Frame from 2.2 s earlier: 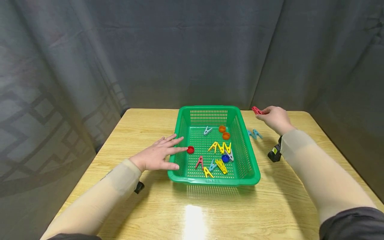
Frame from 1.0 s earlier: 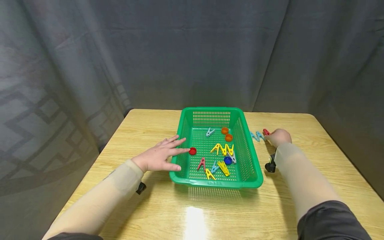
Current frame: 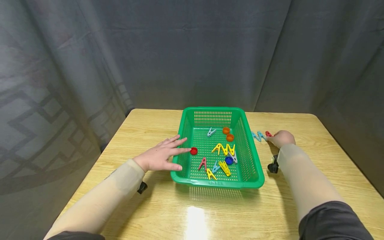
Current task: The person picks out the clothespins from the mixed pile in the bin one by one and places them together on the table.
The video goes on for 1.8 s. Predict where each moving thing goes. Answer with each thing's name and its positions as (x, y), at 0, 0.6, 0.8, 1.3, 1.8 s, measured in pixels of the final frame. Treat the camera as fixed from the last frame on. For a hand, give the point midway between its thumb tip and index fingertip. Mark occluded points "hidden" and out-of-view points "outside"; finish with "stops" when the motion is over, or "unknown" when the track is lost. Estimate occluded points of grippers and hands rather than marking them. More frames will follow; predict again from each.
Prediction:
right hand: (275, 140) (274, 132) (272, 127) (264, 116) (251, 108)

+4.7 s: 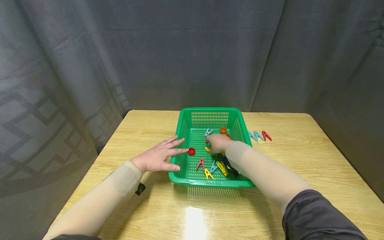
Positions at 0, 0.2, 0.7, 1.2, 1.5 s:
yellow clothespin: (208, 149) (209, 149) (207, 147) (203, 139) (202, 136)
right hand: (211, 149) (215, 153) (215, 151) (209, 141) (207, 137)

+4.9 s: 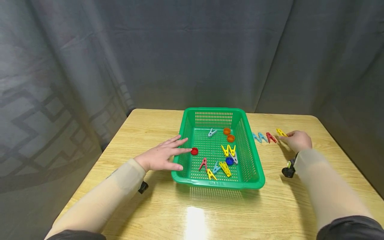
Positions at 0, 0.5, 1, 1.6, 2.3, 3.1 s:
right hand: (288, 138) (285, 142) (284, 141) (286, 139) (280, 128) (258, 114)

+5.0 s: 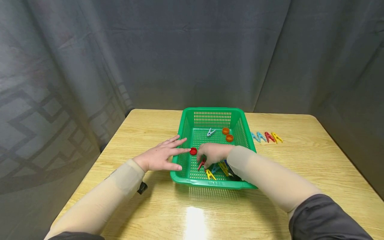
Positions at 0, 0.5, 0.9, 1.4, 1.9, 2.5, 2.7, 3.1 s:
red clothespin: (202, 164) (206, 162) (205, 159) (202, 161) (201, 159) (198, 152) (198, 146) (201, 134)
right hand: (204, 168) (206, 160) (204, 165) (208, 164) (210, 162) (205, 155) (205, 148) (206, 137)

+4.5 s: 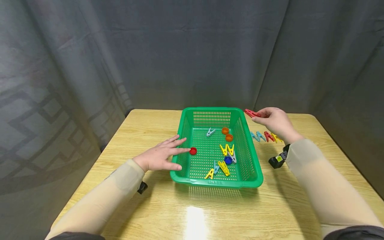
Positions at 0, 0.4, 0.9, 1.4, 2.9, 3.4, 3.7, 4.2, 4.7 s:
red clothespin: (251, 114) (264, 117) (274, 123) (283, 129) (281, 136) stops
right hand: (258, 118) (270, 121) (280, 126) (288, 133) (288, 142) (289, 141) (291, 139) (293, 131) (283, 120)

